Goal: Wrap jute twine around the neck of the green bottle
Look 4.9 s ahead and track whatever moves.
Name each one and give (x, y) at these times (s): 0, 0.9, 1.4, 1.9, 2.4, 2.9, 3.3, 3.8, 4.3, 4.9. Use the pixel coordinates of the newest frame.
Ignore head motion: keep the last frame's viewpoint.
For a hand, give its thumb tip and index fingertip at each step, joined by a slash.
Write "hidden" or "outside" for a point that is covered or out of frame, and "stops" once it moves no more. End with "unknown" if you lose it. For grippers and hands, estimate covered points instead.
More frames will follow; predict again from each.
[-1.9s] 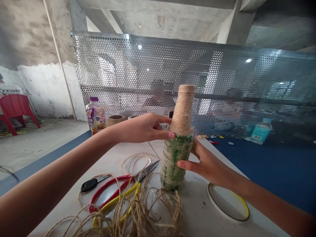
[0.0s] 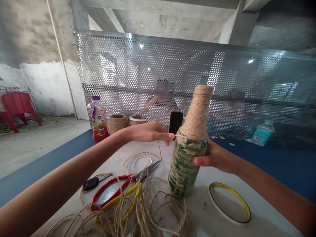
loose jute twine: hidden (142, 215) (141, 213) (146, 212) (149, 213) (146, 212) (145, 212) (145, 214) (147, 217) (145, 218)
right hand: (193, 162)/(180, 131) (195, 166)/(180, 132) (194, 159)/(179, 133) (193, 161)/(178, 133) (195, 165)/(179, 131) (192, 167)/(182, 130) (195, 165)/(182, 129) (192, 149)/(193, 124) (189, 157)/(196, 118) (188, 157)/(191, 123)

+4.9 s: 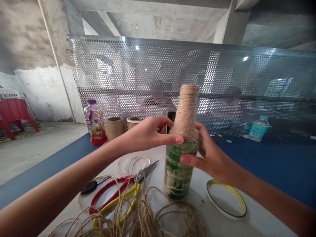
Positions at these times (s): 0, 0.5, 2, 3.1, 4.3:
left hand: (183, 141)/(173, 134) (186, 142)/(172, 141) (182, 139)/(165, 141) (186, 141)/(161, 140) (176, 135)/(173, 133)
right hand: (181, 156)/(184, 123) (184, 158)/(182, 120) (182, 154)/(181, 122) (177, 60)/(177, 72) (175, 78)/(191, 93)

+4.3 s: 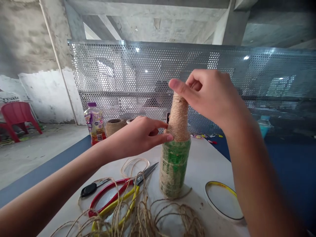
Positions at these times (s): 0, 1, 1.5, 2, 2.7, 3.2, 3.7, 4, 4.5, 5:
left hand: (173, 138)/(171, 136) (176, 142)/(165, 143) (176, 144)/(170, 142) (177, 145)/(165, 144) (176, 145)/(163, 144) (176, 147)/(163, 143) (173, 148)/(161, 144) (173, 147)/(162, 144) (172, 149)/(165, 144) (173, 151)/(164, 145)
right hand: (171, 82)/(188, 95) (172, 90)/(186, 101) (169, 95)/(182, 102) (170, 98)/(184, 102) (169, 98)/(176, 104) (170, 100)/(175, 102) (172, 104)/(175, 105) (172, 107)/(178, 107) (172, 111)/(179, 107) (175, 115)/(176, 108)

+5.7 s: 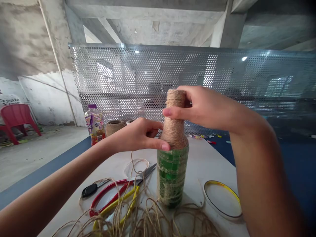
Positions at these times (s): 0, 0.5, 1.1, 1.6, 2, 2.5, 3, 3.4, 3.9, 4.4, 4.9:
green bottle with twine-wrapped neck: (173, 150) (169, 140) (169, 140) (168, 141) (165, 141) (165, 141) (166, 141) (167, 141) (168, 142) (165, 143) (168, 146)
loose jute twine: (141, 220) (140, 218) (140, 218) (140, 218) (140, 219) (139, 219) (139, 218) (139, 218) (139, 218) (135, 219) (135, 219)
left hand: (172, 149)/(162, 143) (171, 136)/(155, 139) (167, 136)/(152, 138) (167, 136)/(160, 134) (166, 138)/(157, 136) (165, 137)/(157, 134) (169, 135)/(151, 139) (166, 136)/(159, 135) (169, 137)/(155, 139) (168, 139)/(147, 139) (171, 140)/(150, 140)
right hand: (164, 114)/(173, 110) (165, 110)/(168, 106) (166, 113)/(168, 107) (165, 119)/(167, 115) (166, 120)/(164, 113) (162, 117)/(164, 114) (163, 119)/(164, 114) (167, 119)/(165, 115) (167, 118)/(165, 114) (181, 76)/(171, 84) (159, 162)/(169, 135)

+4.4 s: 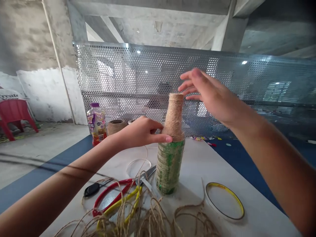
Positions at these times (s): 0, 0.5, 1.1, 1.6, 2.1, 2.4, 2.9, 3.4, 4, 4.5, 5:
green bottle with twine-wrapped neck: (171, 145) (173, 147) (176, 148) (176, 147) (176, 146) stops
left hand: (175, 140)/(153, 139) (177, 142)/(156, 142) (178, 145)/(162, 143) (176, 145)/(162, 143) (180, 145)/(163, 143) (179, 147)/(164, 145) (176, 144)/(167, 141) (176, 143)/(163, 144) (179, 145)/(171, 140) (180, 144)/(172, 138) (178, 143)/(161, 143)
right hand: (191, 80)/(179, 87) (165, 163)/(174, 136) (175, 167)/(176, 135) (181, 161)/(171, 137) (176, 158)/(177, 137) (190, 160)/(174, 133) (176, 157)/(176, 135) (183, 155)/(173, 133) (181, 158)/(173, 133) (176, 158)/(177, 134) (176, 159)/(174, 137)

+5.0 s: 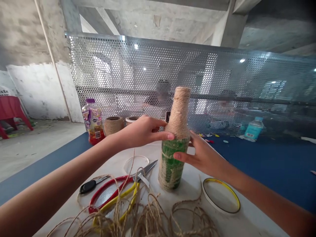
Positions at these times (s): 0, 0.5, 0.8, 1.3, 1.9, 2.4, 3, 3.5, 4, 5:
left hand: (175, 138)/(157, 139) (170, 137)/(155, 131) (170, 136)/(150, 136) (172, 137)/(170, 132) (172, 139)/(170, 135) (172, 139)/(164, 133) (172, 137)/(168, 131) (171, 137)/(169, 132) (180, 140)/(171, 132) (175, 143)/(175, 134)

